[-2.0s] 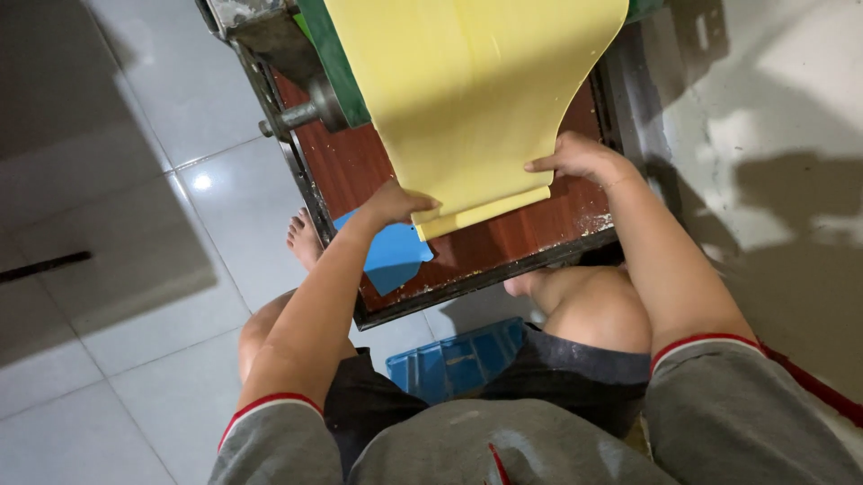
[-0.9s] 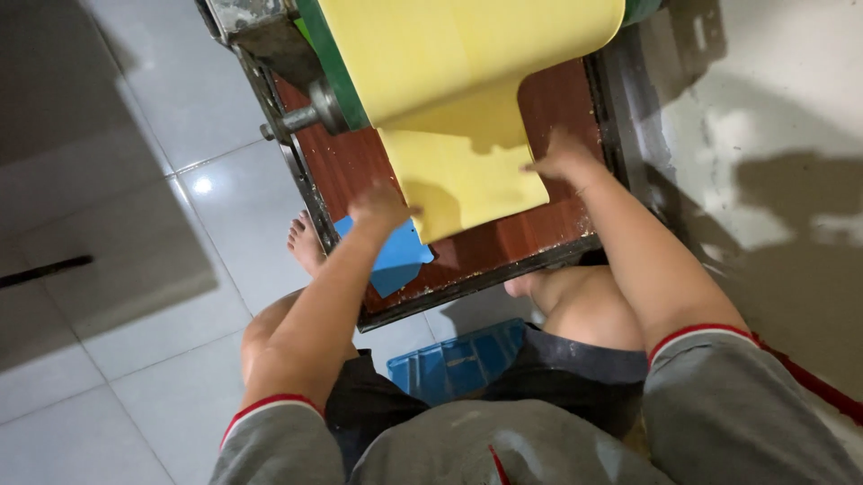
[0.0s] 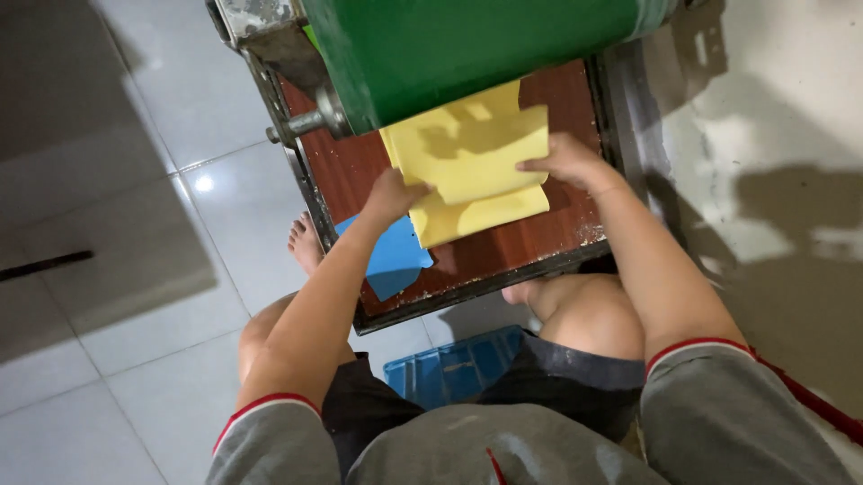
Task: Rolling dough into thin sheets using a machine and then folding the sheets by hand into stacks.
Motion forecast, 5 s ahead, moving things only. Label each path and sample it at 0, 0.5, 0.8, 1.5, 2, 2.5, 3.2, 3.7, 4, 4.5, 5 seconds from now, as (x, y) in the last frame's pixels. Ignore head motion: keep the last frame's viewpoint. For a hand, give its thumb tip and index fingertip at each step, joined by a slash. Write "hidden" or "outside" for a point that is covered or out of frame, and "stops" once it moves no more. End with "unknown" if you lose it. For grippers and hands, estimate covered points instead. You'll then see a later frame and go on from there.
yellow dough sheet: (469, 164) (461, 161) (461, 174) (470, 216) (480, 260) outside outside outside hidden hidden hidden
left hand: (437, 193)/(423, 188) (430, 209)/(395, 206) (429, 194)/(397, 186) (434, 172)/(415, 175) (431, 222)/(411, 237) outside unknown
right hand: (515, 167)/(522, 153) (508, 176)/(527, 174) (487, 166)/(517, 145) (506, 157)/(531, 156) (521, 221)/(553, 226) outside/(366, 462) outside outside unknown

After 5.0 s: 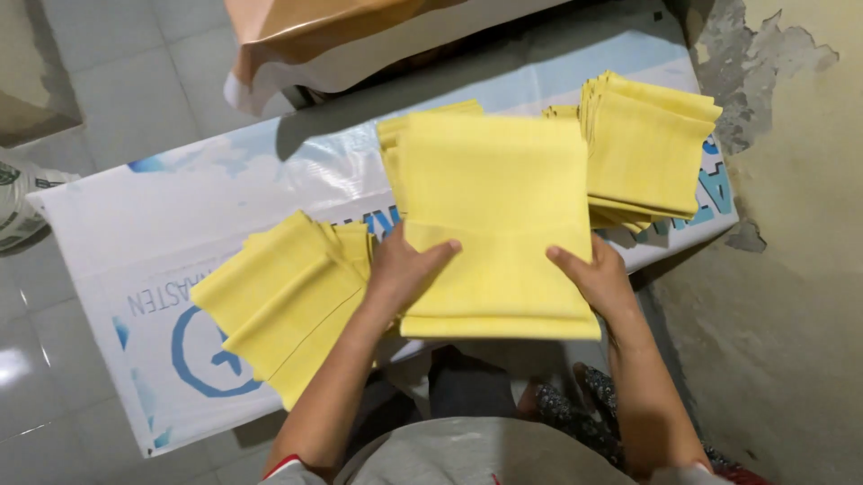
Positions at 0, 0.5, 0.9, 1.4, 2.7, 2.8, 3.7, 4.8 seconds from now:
yellow dough sheet: (496, 226) (446, 163) (452, 170) (452, 170) hidden hidden hidden hidden
left hand: (453, 250)/(422, 236) (438, 256)/(420, 229) (428, 381)/(426, 357) (337, 465)/(327, 456) outside outside outside outside
right hand: (542, 252)/(560, 250) (468, 199)/(490, 160) (463, 217)/(468, 186) (497, 341)/(500, 321) (264, 372)/(260, 355) (219, 383)/(215, 366) outside outside

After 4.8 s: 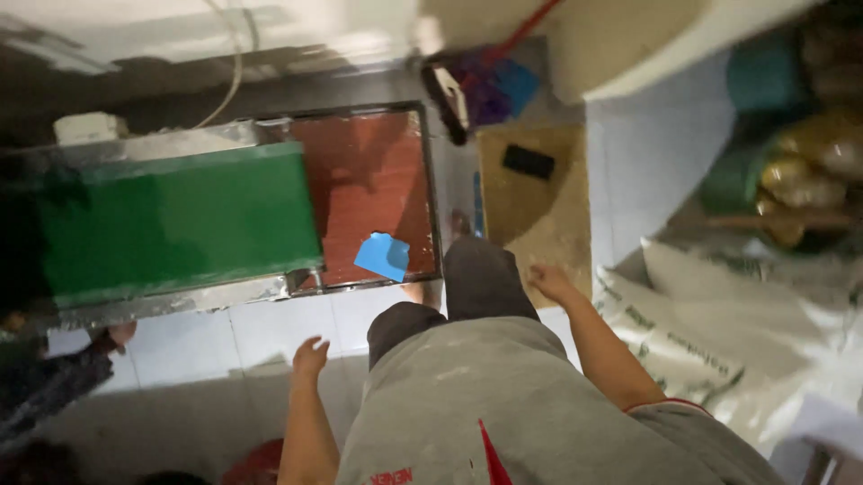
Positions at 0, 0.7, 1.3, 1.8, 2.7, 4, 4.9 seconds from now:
blue plastic scraper: (383, 256) (383, 256) (383, 256) (383, 256) (383, 256) (363, 175) (347, 163)
left hand: (332, 334)/(323, 330) (431, 290)/(419, 297) (431, 279)/(399, 296) (441, 286)/(403, 302) (408, 250)/(398, 257) (373, 216)/(355, 221) (371, 238)/(357, 241)
right hand: (531, 276)/(532, 263) (460, 155)/(461, 143) (438, 212)/(413, 170) (445, 211)/(408, 180) (444, 208)/(415, 184) (368, 173)/(364, 168) (371, 163)/(363, 157)

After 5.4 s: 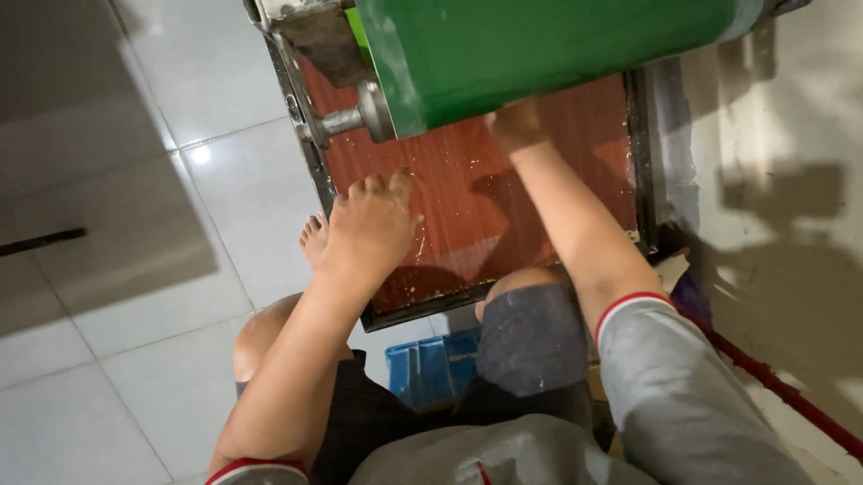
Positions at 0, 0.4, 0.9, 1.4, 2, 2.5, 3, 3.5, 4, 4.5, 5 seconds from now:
blue plastic scraper: (474, 168) (442, 200) (605, 183) (544, 169) (465, 150) (548, 146) (434, 243) (400, 248) stops
yellow dough sheet: hidden hidden (523, 87) (523, 87) (523, 87) (523, 87) (523, 87) (523, 87) (504, 84) (501, 85) (491, 87)
left hand: (416, 219)/(399, 180) (401, 217)/(383, 177) (397, 216)/(381, 177) (401, 217)/(382, 181) (394, 218)/(373, 185) (386, 219)/(368, 178) (380, 219)/(356, 188) (366, 198)/(346, 196) (402, 182)/(404, 184) (407, 166)/(406, 170) (428, 189)/(414, 193)
right hand: (488, 116)/(485, 99) (469, 205)/(453, 203) (604, 217)/(607, 214) (558, 150)/(560, 152) (492, 178)/(473, 157) (563, 187)/(556, 169) (463, 263)/(447, 246) (463, 249)/(477, 240) (542, 141)/(545, 143) (536, 129)/(538, 137) (534, 166)/(542, 166)

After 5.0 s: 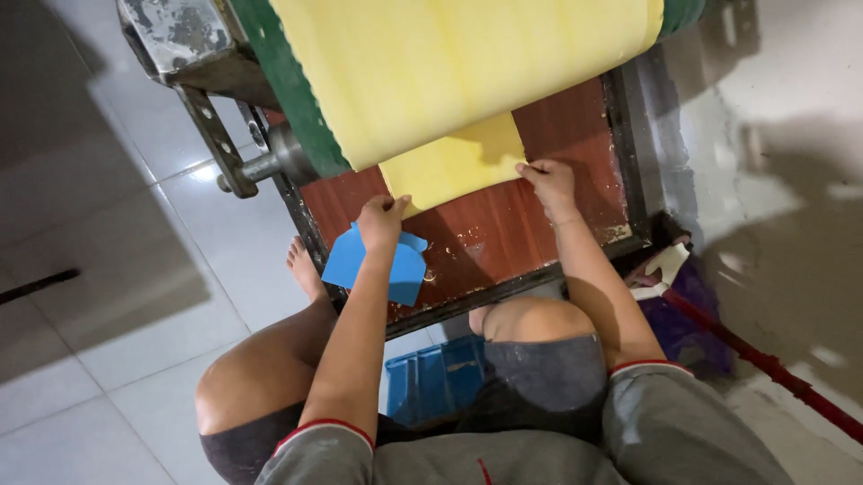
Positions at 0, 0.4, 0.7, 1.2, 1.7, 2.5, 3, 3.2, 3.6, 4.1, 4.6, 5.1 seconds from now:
blue plastic scraper: (384, 265) (384, 265) (384, 265) (384, 265) (384, 265) (397, 267) (391, 278) (392, 273) (509, 249) (449, 259) (470, 286) (479, 160)
yellow dough sheet: (461, 92) (458, 97) (461, 102) (460, 109) (468, 118) (444, 134) stops
left hand: (409, 200)/(397, 205) (409, 170)/(366, 127) (412, 158)/(387, 130) (415, 188)/(407, 179) (420, 205)/(411, 206) (382, 262)/(343, 241) (376, 267)/(348, 246) (374, 255)/(372, 247) (395, 295)/(346, 254) (440, 275)/(418, 236) (358, 230)/(357, 231) (235, 212)/(226, 194)
right hand: (516, 167)/(525, 165) (557, 107)/(610, 42) (569, 92)/(590, 85) (537, 143)/(553, 135) (522, 160)/(534, 161) (515, 216)/(524, 196) (469, 297)/(462, 247) (413, 303)/(403, 261) (531, 241)/(537, 233) (466, 263)/(471, 260) (497, 283)/(503, 277) (502, 165)/(509, 161)

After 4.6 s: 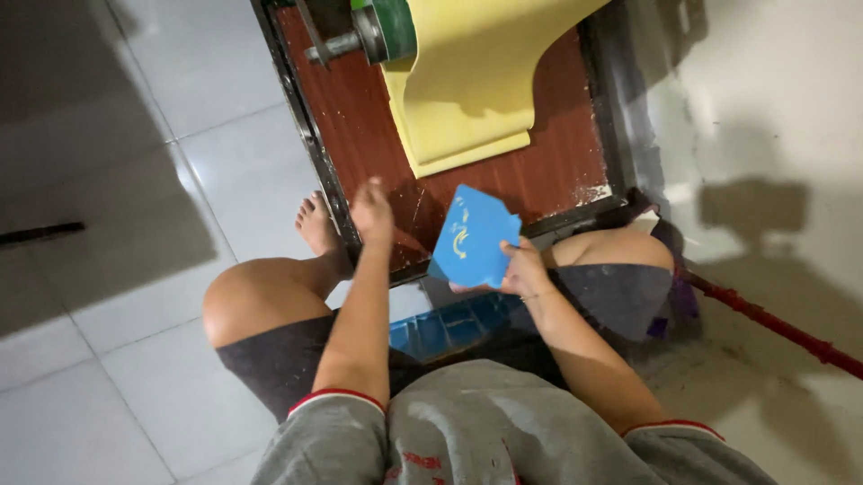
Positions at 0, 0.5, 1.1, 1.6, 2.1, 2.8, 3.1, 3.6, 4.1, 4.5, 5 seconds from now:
blue plastic scraper: (475, 238) (490, 113) (400, 216) stops
yellow dough sheet: (475, 78) (475, 78) (475, 78) (477, 39) (469, 55) (458, 59) (457, 61) (460, 49) (471, 37) (471, 43) (470, 60)
left hand: (378, 177)/(375, 180) (296, 116)/(290, 99) (310, 119)/(304, 99) (428, 97)/(423, 77) (426, 128)/(402, 138) (410, 159)/(400, 166) (411, 165)/(394, 163) (405, 131)/(379, 126) (436, 75)/(409, 63) (434, 97)/(414, 90) (427, 132)/(406, 128)
right hand: (500, 234)/(505, 230) (510, 116)/(515, 115) (469, 154)/(487, 142) (541, 79)/(556, 65) (520, 114)/(535, 111) (513, 146)/(524, 148) (520, 143)/(523, 149) (513, 112)/(539, 111) (539, 51)/(539, 39) (528, 73)/(530, 63) (515, 103)/(520, 104)

